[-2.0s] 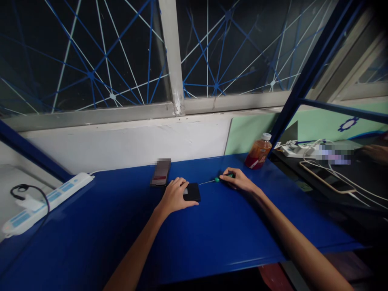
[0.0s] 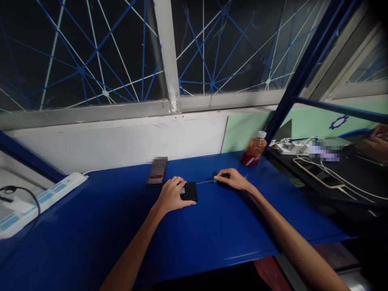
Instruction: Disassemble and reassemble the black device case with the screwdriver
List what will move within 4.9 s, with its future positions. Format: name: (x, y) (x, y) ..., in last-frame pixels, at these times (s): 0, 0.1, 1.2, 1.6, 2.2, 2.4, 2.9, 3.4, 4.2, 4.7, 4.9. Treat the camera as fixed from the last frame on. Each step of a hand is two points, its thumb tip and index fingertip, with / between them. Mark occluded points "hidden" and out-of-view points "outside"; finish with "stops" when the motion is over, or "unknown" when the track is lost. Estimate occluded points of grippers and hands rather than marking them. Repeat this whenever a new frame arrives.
black device case: (185, 192) (185, 192) (186, 192) (186, 192) (187, 194) (187, 194) (187, 195) (186, 193) (187, 185) stops
green and black screwdriver: (215, 180) (216, 179) (224, 173) (223, 173) (219, 175) (218, 176) (218, 177) (219, 175) stops
left hand: (195, 204)/(189, 184) (196, 204)/(189, 184) (197, 204)/(191, 184) (197, 200)/(191, 182) (203, 195)/(202, 192) (203, 193)/(202, 194) (201, 192)/(202, 193) (200, 201)/(199, 180) (198, 191)/(195, 173) stops
right hand: (217, 178)/(219, 180) (217, 177)/(219, 177) (223, 165)/(226, 167) (222, 165)/(225, 167) (221, 164)/(223, 167) (220, 165)/(222, 167) (220, 167)/(223, 168) (222, 164)/(224, 166) (224, 165)/(226, 166) (228, 164)/(226, 163) (227, 163)/(226, 162)

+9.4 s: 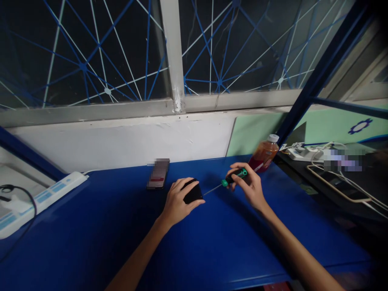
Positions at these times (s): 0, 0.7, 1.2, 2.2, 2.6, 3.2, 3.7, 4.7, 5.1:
black device case: (190, 192) (189, 193) (189, 192) (188, 193) (188, 195) (190, 196) (189, 196) (190, 198) (188, 202)
green and black screwdriver: (226, 183) (224, 183) (223, 183) (223, 183) (226, 176) (224, 178) (224, 178) (223, 179) (221, 190)
left hand: (203, 200)/(199, 183) (201, 199)/(198, 181) (201, 199)/(197, 181) (200, 199)/(197, 182) (201, 204)/(196, 179) (202, 206)/(199, 181) (202, 206)/(199, 181) (203, 209)/(201, 182) (203, 213)/(203, 186)
right hand: (234, 175)/(234, 168) (230, 177)/(233, 169) (229, 177)/(233, 170) (227, 179)/(231, 167) (232, 171)/(240, 168) (228, 174)/(236, 171) (228, 173)/(236, 171) (229, 173)/(230, 174) (224, 187)/(227, 195)

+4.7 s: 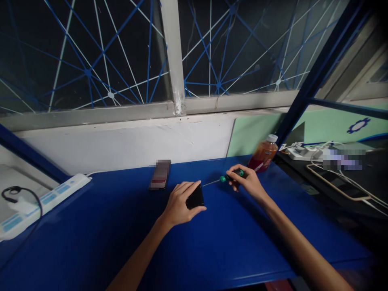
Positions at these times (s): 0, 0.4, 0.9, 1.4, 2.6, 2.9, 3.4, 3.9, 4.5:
green and black screwdriver: (224, 179) (223, 189) stops
left hand: (205, 208)/(202, 182) (204, 212)/(204, 186) (204, 214)/(203, 186) (204, 215)/(202, 192) stops
right hand: (229, 173)/(230, 174) (225, 187)/(228, 194) (223, 193)/(226, 191) (221, 193)/(223, 192) (220, 195)/(223, 189) (220, 193)/(222, 189) (219, 195)/(222, 189) (219, 196)/(223, 192) (218, 194)/(224, 192)

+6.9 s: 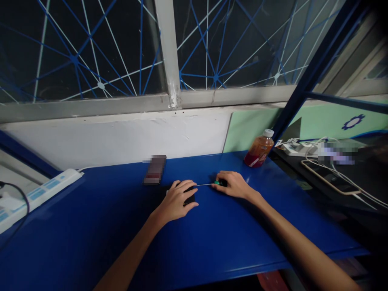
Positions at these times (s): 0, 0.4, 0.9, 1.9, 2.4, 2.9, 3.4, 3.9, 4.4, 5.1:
black device case: (184, 196) (184, 194) (184, 194) (183, 186) stops
left hand: (198, 203)/(201, 191) (198, 202)/(203, 188) (197, 203)/(197, 182) (194, 194)/(193, 176) stops
right hand: (214, 185)/(218, 184) (218, 180)/(223, 179) (219, 179)/(227, 185) (215, 188)/(221, 192) stops

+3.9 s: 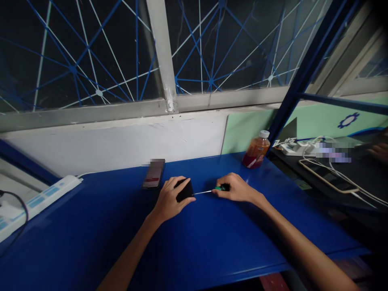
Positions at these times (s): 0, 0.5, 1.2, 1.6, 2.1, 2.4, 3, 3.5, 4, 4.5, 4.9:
right hand: (214, 191)/(220, 193) (214, 192)/(219, 193) (214, 193)/(219, 193) (215, 200)/(221, 191) (219, 202)/(222, 199) (217, 203)/(222, 198) (215, 198)/(221, 197) (214, 192)/(219, 197) (213, 194)/(219, 202) (214, 201)/(220, 197) (215, 195)/(222, 199)

